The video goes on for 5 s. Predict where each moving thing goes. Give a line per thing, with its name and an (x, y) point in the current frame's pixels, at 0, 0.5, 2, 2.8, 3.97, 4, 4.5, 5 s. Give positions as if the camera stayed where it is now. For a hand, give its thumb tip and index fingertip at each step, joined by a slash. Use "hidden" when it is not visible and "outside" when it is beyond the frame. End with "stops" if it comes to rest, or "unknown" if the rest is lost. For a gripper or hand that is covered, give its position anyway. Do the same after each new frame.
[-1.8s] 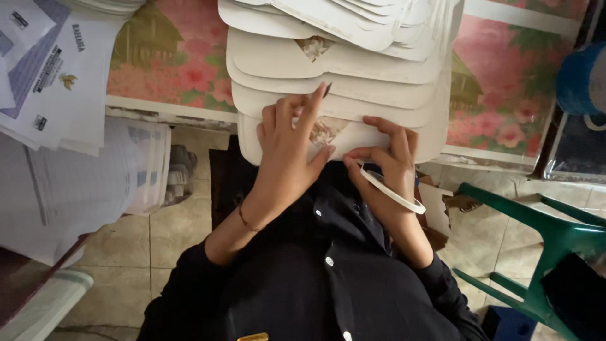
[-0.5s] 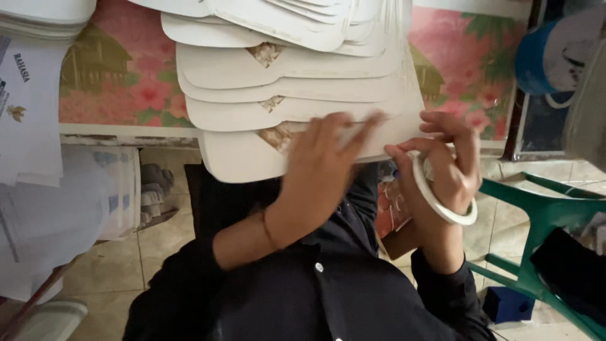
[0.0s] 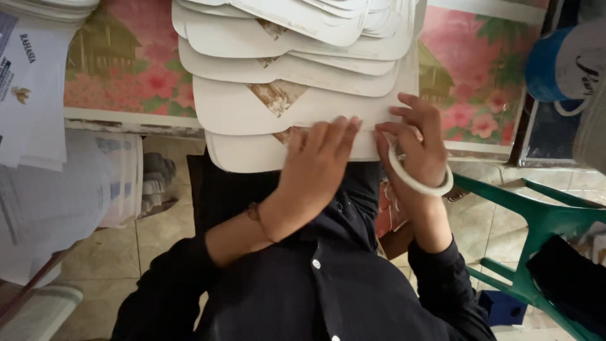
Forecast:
white tape roll: (420, 170) (386, 189) (425, 159) (408, 178) (433, 181) (431, 181) (439, 173) (412, 175)
small cutter blade: (333, 85) (316, 105) hidden hidden (319, 93) (324, 93) (338, 75) (370, 121)
left hand: (341, 148)/(358, 122) (297, 140)/(319, 103) (327, 116)/(345, 95) (337, 135)/(348, 123) (313, 156)/(317, 88) (317, 155)/(322, 87) (309, 101)/(335, 65) (364, 134)/(372, 120)
right hand: (377, 129)/(383, 125) (340, 158)/(345, 149) (384, 123)/(393, 114) (375, 134)/(380, 131) (385, 148)/(398, 146) (384, 149)/(398, 146) (400, 127)/(404, 133) (375, 135)/(380, 136)

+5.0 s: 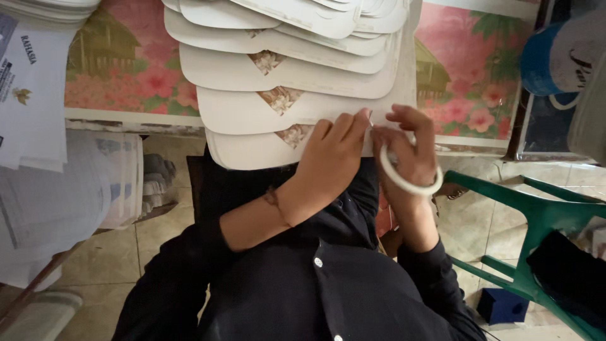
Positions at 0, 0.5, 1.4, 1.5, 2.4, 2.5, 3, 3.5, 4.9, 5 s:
white tape roll: (411, 168) (369, 179) (449, 180) (450, 172) (392, 179) (376, 179) (412, 179) (449, 183) (360, 179) (361, 179)
small cutter blade: (368, 116) (306, 91) (388, 116) (342, 89) (336, 105) (311, 94) (310, 91) (379, 115) (308, 90) (308, 89)
left hand: (362, 128)/(370, 114) (296, 146)/(305, 88) (375, 156)/(391, 110) (308, 107)/(341, 78) (309, 138)/(340, 102) (296, 147)/(309, 93) (307, 153)/(309, 88) (354, 159)/(379, 115) (304, 154)/(304, 87) (304, 152)/(306, 85)
right hand: (374, 129)/(378, 131) (322, 154)/(326, 150) (392, 139)/(410, 143) (400, 127)/(412, 135) (352, 147)/(355, 139) (330, 154)/(332, 149) (365, 146)/(376, 143) (394, 143)/(409, 145) (315, 152)/(318, 149) (315, 151)/(319, 145)

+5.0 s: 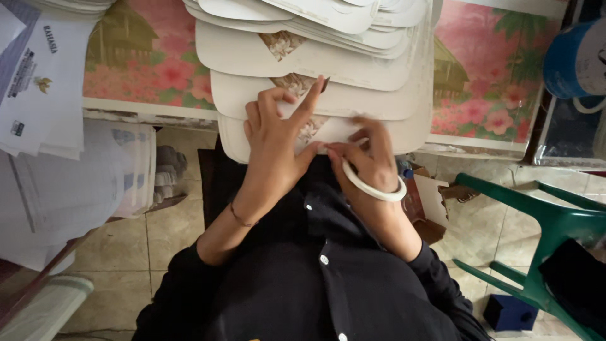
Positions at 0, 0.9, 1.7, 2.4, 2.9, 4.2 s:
white tape roll: (374, 177) (462, 165) (425, 182) (419, 171) (454, 172) (378, 171)
small cutter blade: (324, 84) (363, 75) (389, 108) (320, 71) (401, 97) (318, 72)
fanned stack of white die-cut cards: (316, 68) (319, 56) (319, 64) stops
left hand: (317, 148)/(323, 80) (317, 91)/(362, 64) (373, 124)/(387, 108) (313, 138)/(316, 69) (390, 155)/(402, 98) (301, 135)/(314, 70)
right hand: (329, 146)/(333, 141) (419, 118)/(430, 127) (391, 136)/(398, 134) (372, 136)/(384, 131) (412, 127)/(425, 127) (331, 143)/(335, 138)

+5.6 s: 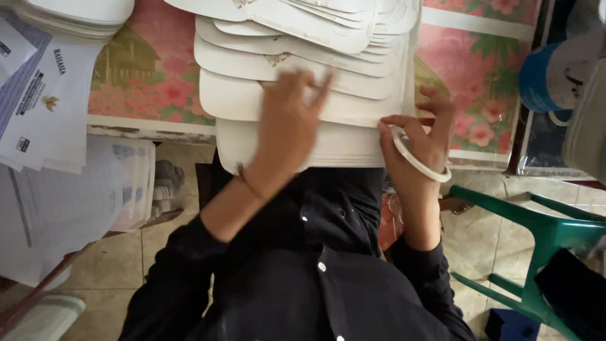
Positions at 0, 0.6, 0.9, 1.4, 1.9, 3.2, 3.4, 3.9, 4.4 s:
white tape roll: (420, 155) (400, 176) (398, 185) (364, 185) (431, 177) (409, 178) (396, 179) (358, 177) (419, 167)
small cutter blade: (333, 78) (360, 119) (367, 118) (307, 92) (314, 91) (372, 116) (342, 107) (306, 83) (338, 77)
fanned stack of white die-cut cards: (308, 64) (309, 82) stops
left hand: (336, 83)/(317, 91) (351, 125)/(357, 112) (350, 138)/(361, 120) (301, 149)/(305, 88) (309, 153)/(312, 88) (369, 133)/(368, 120) (324, 125)/(341, 93) (302, 143)/(304, 81) (338, 133)/(337, 66)
right hand: (384, 120)/(386, 123) (372, 131)/(374, 132) (366, 139)/(369, 139) (321, 154)/(321, 150) (386, 145)/(400, 146) (374, 136)/(380, 140) (354, 140)/(359, 129) (320, 135)/(330, 145) (381, 140)/(389, 144)

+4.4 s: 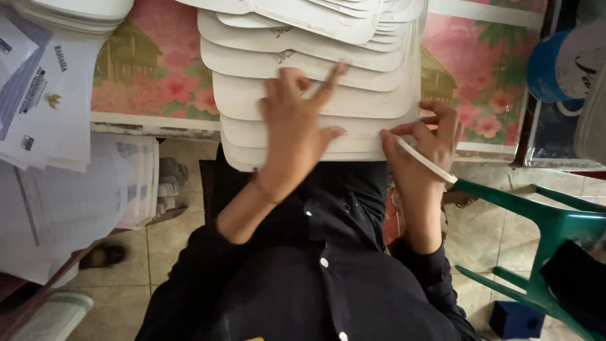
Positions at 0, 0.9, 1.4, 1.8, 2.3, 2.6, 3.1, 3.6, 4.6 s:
white tape roll: (426, 159) (436, 141) (419, 170) (396, 178) (385, 181) (438, 171) (443, 165) (425, 155) (382, 172)
small cutter blade: (343, 69) (361, 103) (385, 105) (314, 86) (313, 85) (324, 90) (344, 78) (374, 116) (306, 76)
fanned stack of white die-cut cards: (314, 74) (315, 60) (315, 76) (315, 76) (315, 76) (315, 76) (316, 67) (316, 74) (316, 74)
left hand: (343, 127)/(341, 58) (343, 102)/(356, 92) (366, 120)/(377, 123) (306, 145)/(310, 82) (315, 151)/(312, 81) (319, 149)/(322, 85) (294, 97)/(342, 71) (362, 136)/(374, 114) (310, 132)/(301, 71)
right hand: (387, 132)/(395, 136) (395, 107)/(403, 101) (386, 128)/(390, 130) (351, 150)/(354, 148) (343, 146)/(351, 134) (396, 142)/(408, 141) (403, 123)/(414, 131) (388, 114)/(393, 116) (340, 136)/(342, 131)

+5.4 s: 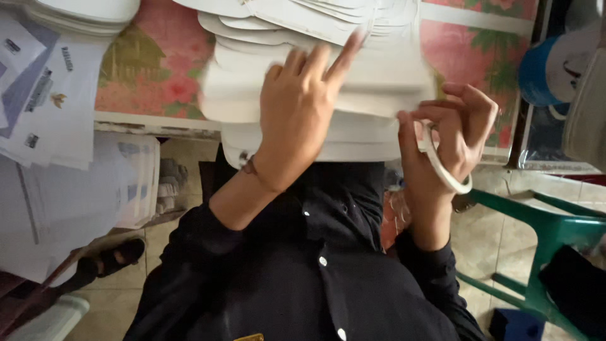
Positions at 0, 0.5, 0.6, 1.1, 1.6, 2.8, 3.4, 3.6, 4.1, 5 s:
white tape roll: (446, 159) (426, 150) (424, 153) (393, 171) (370, 173) (425, 143) (403, 171) (372, 168) (404, 166) (431, 144)
small cutter blade: (363, 40) (362, 111) (371, 114) (340, 97) (305, 78) (353, 101) (358, 109) (308, 76) (299, 68) (342, 31)
fanned stack of white die-cut cards: (314, 57) (315, 68) (315, 72) (315, 72) (315, 72) (315, 59) (311, 72) (311, 72) (311, 72) (315, 42)
left hand: (307, 70)/(356, 32) (347, 117)/(361, 104) (359, 122)/(371, 113) (315, 113)/(340, 93) (306, 140)/(305, 72) (334, 118)/(357, 97) (346, 115)/(361, 105) (298, 132)/(306, 74) (308, 133)/(292, 66) (312, 53)/(342, 28)
right hand: (401, 108)/(414, 116) (385, 114)/(399, 106) (386, 116)/(393, 112) (354, 138)/(356, 131) (334, 134)/(353, 110) (385, 110)/(396, 105) (369, 129)/(375, 124) (327, 140)/(331, 133) (361, 135)/(369, 145) (399, 99)/(405, 103)

